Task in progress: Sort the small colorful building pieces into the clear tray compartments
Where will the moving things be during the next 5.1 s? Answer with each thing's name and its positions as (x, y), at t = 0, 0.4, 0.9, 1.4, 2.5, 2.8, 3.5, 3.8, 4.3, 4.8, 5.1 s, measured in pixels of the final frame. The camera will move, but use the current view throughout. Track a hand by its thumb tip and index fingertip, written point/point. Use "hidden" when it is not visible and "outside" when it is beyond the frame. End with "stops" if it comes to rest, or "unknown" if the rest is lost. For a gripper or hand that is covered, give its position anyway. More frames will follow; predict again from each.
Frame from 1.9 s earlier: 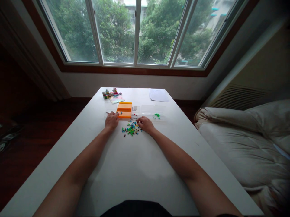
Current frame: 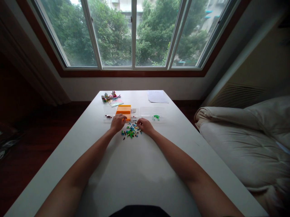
left hand: (125, 119)/(127, 119) (132, 122)/(133, 122) (136, 123)/(135, 123) (120, 115)/(120, 115) (124, 122)/(125, 122) (126, 125)/(127, 123) (128, 124)/(129, 124) (132, 124)/(132, 123) (128, 124)/(129, 124) (128, 127)/(129, 126) (130, 124)/(130, 123)
right hand: (139, 125)/(138, 125) (139, 124)/(137, 123) (143, 121)/(141, 121) (141, 123)/(139, 122) (141, 123)/(141, 124) (143, 119)/(143, 119) (141, 121)/(138, 120) (135, 124)/(134, 122) (144, 116)/(144, 116) (144, 118)/(143, 118) (137, 122)/(137, 122)

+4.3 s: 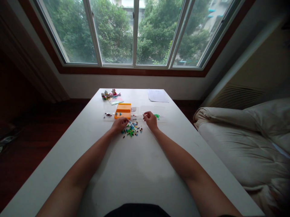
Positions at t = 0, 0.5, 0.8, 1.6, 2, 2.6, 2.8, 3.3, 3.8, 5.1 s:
right hand: (144, 115)/(144, 115) (144, 117)/(143, 117) (138, 120)/(137, 121) (136, 120)/(136, 121) (148, 113)/(147, 113) (136, 127)/(137, 127) (137, 127)/(137, 127) (139, 119)/(140, 119) (148, 113)/(148, 112) (142, 121)/(139, 120)

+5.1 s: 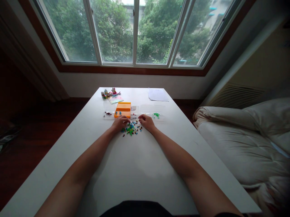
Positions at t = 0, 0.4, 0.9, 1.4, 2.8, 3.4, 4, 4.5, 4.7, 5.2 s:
small pale yellow building piece: hidden hidden hidden hidden (138, 120) (138, 120) (145, 114) hidden hidden hidden
right hand: (142, 120)/(139, 119) (142, 120)/(139, 119) (142, 120)/(139, 119) (142, 120)/(139, 119) (139, 122)/(138, 120) (139, 121)/(138, 121) (147, 112)/(147, 110) (138, 121)/(136, 121) stops

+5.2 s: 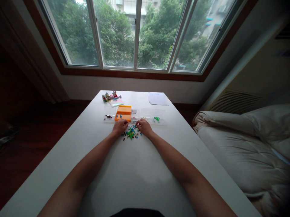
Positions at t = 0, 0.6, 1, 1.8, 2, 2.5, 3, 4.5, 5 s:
left hand: (128, 124)/(128, 125) (128, 124)/(128, 125) (128, 124)/(128, 125) (130, 127)/(131, 127) (130, 126)/(131, 126) (129, 126)/(130, 127) (132, 127)/(134, 126) (133, 129)/(135, 130) (133, 129)/(137, 129)
right hand: (137, 125)/(136, 125) (142, 120)/(142, 120) (157, 114)/(157, 114) (155, 115)/(153, 114) (148, 119)/(146, 118) (144, 126)/(141, 124) (142, 126)/(140, 126) (141, 129)/(143, 129) (140, 130)/(142, 130)

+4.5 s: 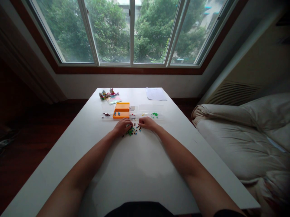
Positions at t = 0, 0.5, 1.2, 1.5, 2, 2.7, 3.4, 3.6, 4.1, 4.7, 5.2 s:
left hand: (132, 126)/(134, 126) (131, 125)/(135, 125) (129, 124)/(132, 125) (129, 124)/(132, 124) (128, 122)/(130, 123) (124, 120)/(126, 120) stops
right hand: (139, 125)/(141, 125) (138, 126)/(140, 125) (137, 124)/(135, 122) (138, 122)/(137, 123) (137, 123)/(137, 123) (141, 116)/(140, 117) (139, 120)/(137, 120) (137, 123)/(135, 123) (137, 126)/(136, 126) (134, 126)/(133, 127) (140, 116)/(139, 117)

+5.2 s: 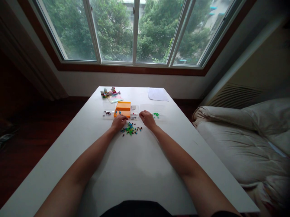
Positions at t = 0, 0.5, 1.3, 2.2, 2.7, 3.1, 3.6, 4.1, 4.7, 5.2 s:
left hand: (126, 120)/(128, 120) (126, 121)/(129, 121) (127, 122)/(128, 122) (119, 113)/(120, 111) (127, 122)/(131, 123) (127, 122)/(131, 121) (126, 121)/(127, 121) (125, 118)/(125, 118) (109, 112)/(109, 109) (131, 121)/(133, 121)
right hand: (141, 116)/(140, 117) (147, 113)/(145, 113) (143, 117)/(141, 117) stops

